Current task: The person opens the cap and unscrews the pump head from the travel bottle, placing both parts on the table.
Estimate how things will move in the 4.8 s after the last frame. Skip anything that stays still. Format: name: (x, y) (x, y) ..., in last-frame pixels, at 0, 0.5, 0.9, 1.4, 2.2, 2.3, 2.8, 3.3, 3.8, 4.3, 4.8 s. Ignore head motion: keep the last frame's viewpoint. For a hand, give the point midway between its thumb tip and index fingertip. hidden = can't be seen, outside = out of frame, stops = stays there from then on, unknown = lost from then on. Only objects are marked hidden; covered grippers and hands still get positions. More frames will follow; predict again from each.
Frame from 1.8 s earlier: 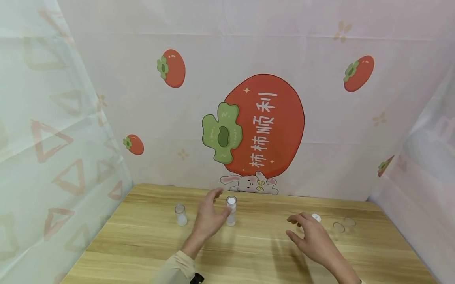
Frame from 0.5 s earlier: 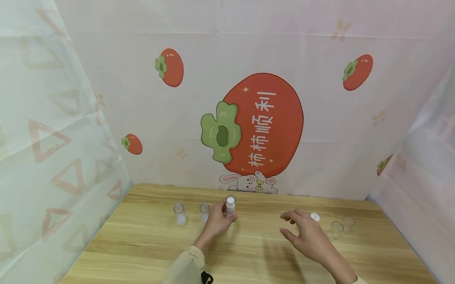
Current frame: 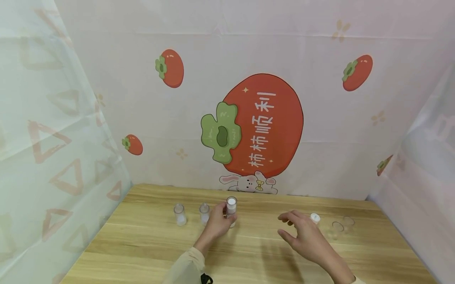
clear travel bottle: (231, 218) (234, 215) (239, 219) (246, 223) (250, 226) (250, 227) (251, 230) (252, 230) (250, 231) (245, 229) (241, 229)
clear plastic cap: (231, 203) (241, 202) (254, 209) (267, 219) (270, 222) (271, 223) (272, 225) (272, 225) (271, 225) (275, 223) (285, 222)
white pump head: (231, 206) (239, 206) (251, 212) (261, 220) (264, 223) (265, 223) (266, 226) (267, 225) (265, 226) (260, 224) (255, 224)
left hand: (231, 212) (239, 213) (248, 218) (254, 226) (257, 228) (256, 229) (257, 234) (258, 234) (256, 235) (251, 234) (247, 232)
right hand: (275, 228) (268, 224) (264, 223) (261, 222) (259, 225) (260, 225) (261, 228) (261, 228) (260, 228) (265, 225) (272, 223)

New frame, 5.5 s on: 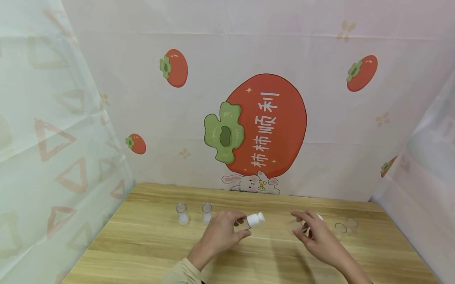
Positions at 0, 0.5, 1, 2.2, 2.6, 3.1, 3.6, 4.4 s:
clear travel bottle: (241, 225) (240, 223) (240, 223) (236, 218) (236, 218) (242, 219) (251, 226) (252, 228)
clear plastic cap: (300, 226) (311, 231) (318, 236) stops
white pump head: (255, 219) (254, 218) (254, 217) (250, 212) (251, 211) (257, 214) (266, 223) (269, 227)
left hand: (246, 229) (246, 227) (246, 228) (242, 221) (242, 220) (248, 222) (253, 228) (257, 230)
right hand: (288, 224) (302, 233) (308, 239) (307, 240) (306, 238) (291, 229) (272, 229) (263, 232)

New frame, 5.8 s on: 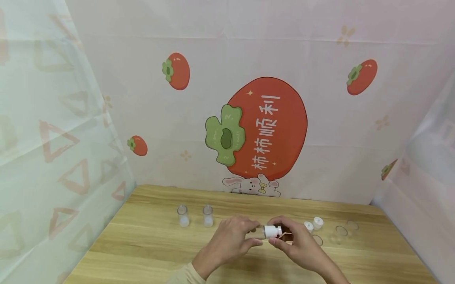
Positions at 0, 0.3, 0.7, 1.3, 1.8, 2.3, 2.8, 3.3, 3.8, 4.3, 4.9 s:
clear travel bottle: (255, 234) (254, 236) (254, 237) (253, 233) (254, 235) (254, 234) (253, 235) (252, 235) (248, 231) stops
white pump head: (272, 231) (274, 233) (274, 234) (273, 229) (275, 232) (275, 230) (275, 231) (286, 228) (286, 226) (288, 228) (289, 233)
left hand: (259, 238) (261, 241) (261, 243) (260, 238) (261, 241) (261, 240) (260, 241) (255, 240) (252, 235) stops
right hand: (265, 235) (265, 235) (265, 232) (267, 232) (267, 235) (266, 231) (267, 235) (274, 228) (277, 227) (281, 230) (284, 235)

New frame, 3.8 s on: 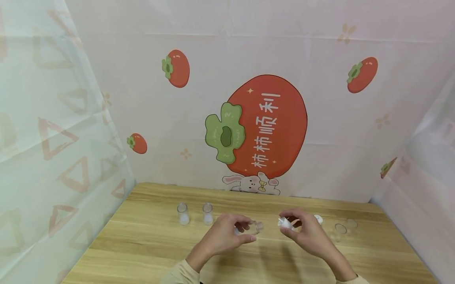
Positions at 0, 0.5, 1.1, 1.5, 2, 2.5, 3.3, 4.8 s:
clear travel bottle: (248, 229) (245, 227) (246, 226) (243, 221) (238, 215) (235, 212) (233, 215) hidden
left hand: (251, 233) (249, 232) (249, 231) (248, 225) (243, 217) (236, 213) (233, 214) unknown
right hand: (277, 224) (281, 228) (284, 233) (284, 233) (284, 232) (281, 230) (279, 231) unknown

